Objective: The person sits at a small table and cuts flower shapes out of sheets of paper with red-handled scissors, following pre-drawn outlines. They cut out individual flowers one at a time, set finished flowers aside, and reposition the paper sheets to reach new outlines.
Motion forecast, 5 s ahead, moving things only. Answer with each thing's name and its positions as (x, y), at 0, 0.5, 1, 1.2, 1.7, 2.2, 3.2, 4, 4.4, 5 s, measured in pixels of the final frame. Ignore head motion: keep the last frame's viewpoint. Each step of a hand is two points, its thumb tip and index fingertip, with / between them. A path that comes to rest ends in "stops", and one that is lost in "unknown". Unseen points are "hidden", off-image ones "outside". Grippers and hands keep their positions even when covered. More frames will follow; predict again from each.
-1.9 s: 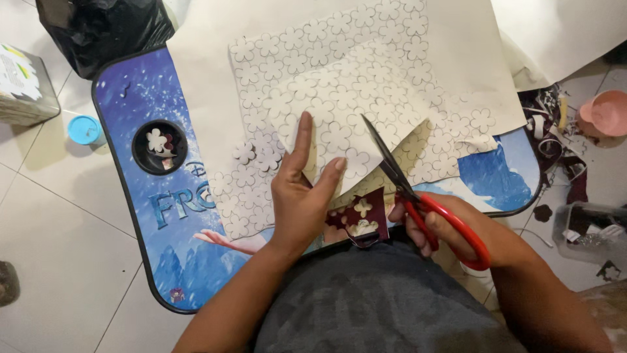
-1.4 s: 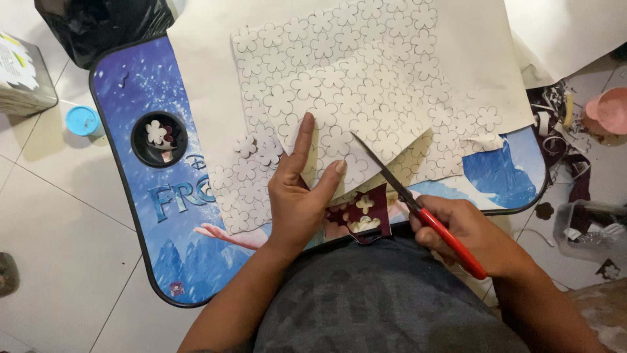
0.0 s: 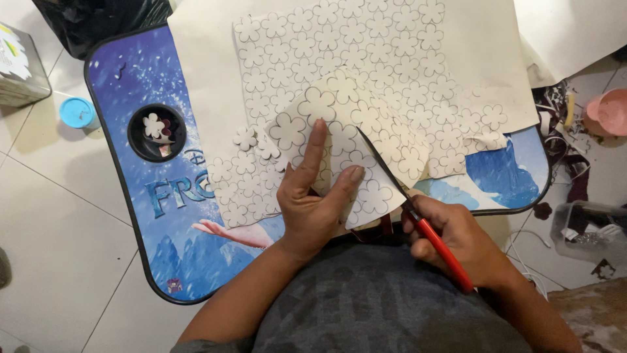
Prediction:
red-handled scissors: (413, 211) (414, 210) (409, 207) (408, 205) (411, 207) (408, 198) (406, 190) (408, 189) (410, 190) (482, 242)
paper piece with flower outlines: (348, 149) (345, 144) (358, 164) (360, 164) (360, 164) (364, 164) (364, 178) (362, 179) (360, 184) (316, 167)
left hand: (357, 174)/(325, 121) (347, 156)/(323, 112) (366, 181)/(344, 139) (365, 179)/(342, 133) (362, 183)/(344, 133) (362, 175)/(354, 137) (369, 187)/(352, 134) (369, 193)/(357, 138) (363, 196)/(355, 139) (315, 155)/(306, 110)
right hand: (413, 246)/(408, 233) (412, 248)/(413, 234) (415, 238)/(399, 223) (415, 238)/(400, 243) (420, 242)/(420, 246) (412, 234)/(404, 235) (417, 228)/(396, 208) (431, 229)/(398, 192) (423, 229)/(401, 209) (510, 277)/(445, 239)

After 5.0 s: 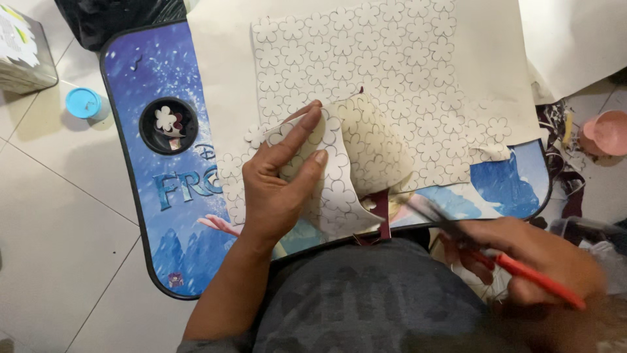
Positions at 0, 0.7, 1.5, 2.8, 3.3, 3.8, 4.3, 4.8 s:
red-handled scissors: (482, 251) (398, 189) (398, 188) (420, 197) (405, 197) (404, 196) (401, 203) (407, 206)
paper piece with flower outlines: (323, 169) (349, 181) (357, 188) (331, 129) (339, 130) (337, 133) stops
left hand: (323, 156)/(317, 111) (347, 179)/(344, 137) (358, 185)/(352, 137) (344, 165)/(310, 118) (364, 166)/(335, 119) (363, 171)/(335, 125) (362, 172)/(329, 124) (357, 168)/(313, 109)
right hand: (511, 285)/(445, 247) (427, 207)/(371, 198) (421, 216)/(382, 205) (423, 233)/(391, 201) (415, 230)/(371, 202) (415, 230)/(379, 213) (413, 242)/(376, 213) (418, 244)/(383, 216)

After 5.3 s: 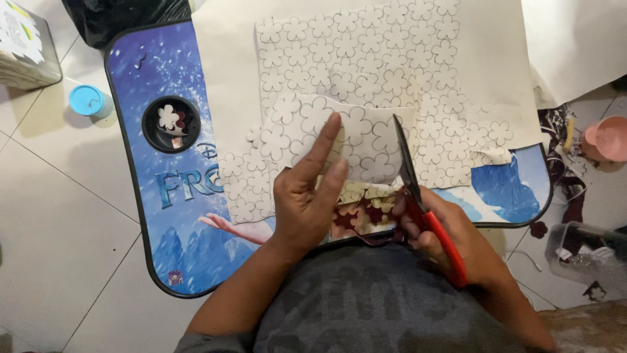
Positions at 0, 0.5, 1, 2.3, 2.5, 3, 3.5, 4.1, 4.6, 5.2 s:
red-handled scissors: (419, 201) (422, 209) (391, 198) (387, 193) (387, 193) (405, 183) (404, 181) (402, 204) (384, 201) (381, 195)
paper piece with flower outlines: (338, 141) (310, 122) (329, 127) (331, 125) (331, 124) (351, 143) (341, 142) (298, 101) (328, 115) (330, 121)
flower-patterned paper strip: hidden hidden hidden hidden hidden hidden (418, 112) (367, 113) stops
left hand: (341, 164)/(336, 121) (328, 154)/(293, 110) (356, 164)/(318, 121) (356, 163)/(317, 120) (350, 158)/(324, 124) (368, 178)/(345, 134) (366, 178)/(342, 130) (313, 145)/(276, 111) (342, 158)/(313, 126) (346, 159)/(317, 126)
right hand: (424, 232)/(397, 213) (429, 244)/(392, 212) (395, 238)/(366, 198) (387, 230)/(375, 220) (388, 227)/(376, 220) (409, 218)/(376, 179) (411, 217)/(382, 205) (402, 240)/(386, 218) (382, 235)/(362, 205) (382, 226)/(367, 214)

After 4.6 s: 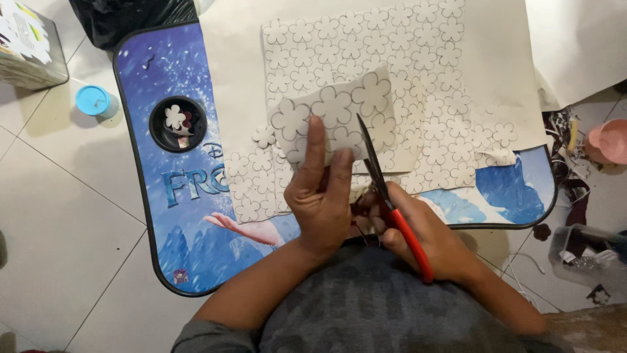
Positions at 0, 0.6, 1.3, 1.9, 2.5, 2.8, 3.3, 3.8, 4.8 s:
red-handled scissors: (388, 201) (385, 195) (392, 195) (409, 187) (414, 196) (401, 208) (398, 199) (396, 195) (405, 191)
paper piece with flower outlines: (333, 116) (335, 122) (339, 124) (368, 147) (323, 105) (345, 105) (363, 119) (361, 120) (375, 154)
flower-patterned paper strip: hidden hidden hidden (420, 128) (367, 110) stops
left hand: (347, 159)/(318, 127) (350, 159)/(322, 127) (331, 151)/(308, 120) (363, 169)/(350, 136) (329, 147)/(305, 108) (345, 154)/(317, 117) (365, 162)/(341, 123) (364, 157)/(343, 119) (380, 173)/(371, 132)
right hand: (387, 235)/(366, 206) (387, 226)/(371, 214) (395, 227)/(376, 214) (410, 214)/(379, 175) (412, 227)/(391, 205) (399, 242)/(383, 212) (397, 228)/(372, 208) (399, 224)/(382, 216) (402, 221)/(386, 207)

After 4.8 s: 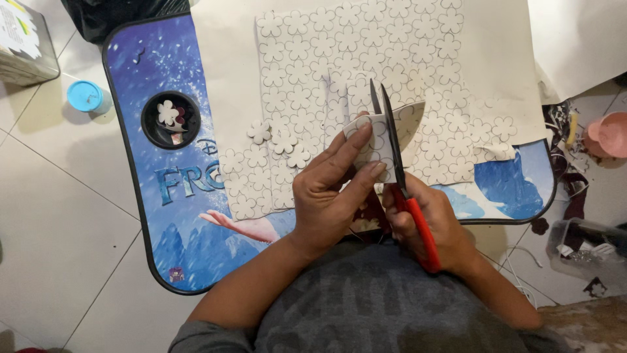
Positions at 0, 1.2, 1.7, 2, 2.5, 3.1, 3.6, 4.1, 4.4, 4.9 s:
red-handled scissors: (403, 186) (410, 194) (407, 193) (409, 191) (406, 195) (410, 200) (413, 204) (417, 208) (415, 208) (414, 214)
paper piece with flower outlines: (372, 149) (379, 163) (376, 163) (371, 163) (371, 163) (368, 166) (367, 168) (372, 174) (363, 175) (353, 173)
maroon-backed paper strip: (409, 123) (385, 108) stops
left hand: (378, 169)/(368, 127) (379, 177)/(385, 149) (376, 178)/(381, 151) (368, 179)/(374, 154) (371, 176)/(376, 153) (357, 182)/(369, 165) (355, 179)/(368, 162) (357, 189)/(375, 173) (356, 180)/(365, 157) (351, 171)/(330, 116)
right hand: (400, 217)/(384, 203) (411, 227)/(386, 173) (412, 227)/(379, 186) (419, 227)/(392, 205) (410, 228)/(386, 203) (425, 236)/(401, 222) (421, 243)/(402, 221) (428, 243)/(401, 221) (427, 246)/(411, 231) (426, 249)/(404, 230)

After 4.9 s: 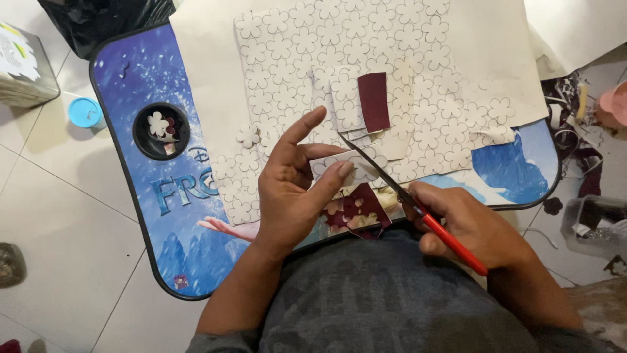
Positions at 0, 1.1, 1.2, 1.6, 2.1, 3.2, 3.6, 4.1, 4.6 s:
red-handled scissors: (413, 206) (408, 196) (407, 193) (409, 190) (414, 193) (408, 199) stops
paper piece with flower outlines: (347, 169) (384, 179) (387, 181) (390, 179) (390, 192) (364, 182) (348, 175) (345, 170) (352, 174)
left hand: (344, 168)/(319, 113) (375, 182)/(368, 162) (380, 185)/(374, 167) (386, 182)/(376, 167) (387, 182)/(381, 159) (364, 176)/(355, 147) (357, 168)/(342, 140) (365, 170)/(331, 115) (372, 179)/(340, 118)
right hand: (425, 242)/(406, 222) (418, 235)/(380, 205) (421, 234)/(382, 209) (417, 233)/(388, 211) (424, 234)/(381, 180) (431, 234)/(395, 220) (429, 237)/(401, 224) (423, 232)/(384, 211) (426, 238)/(381, 194)

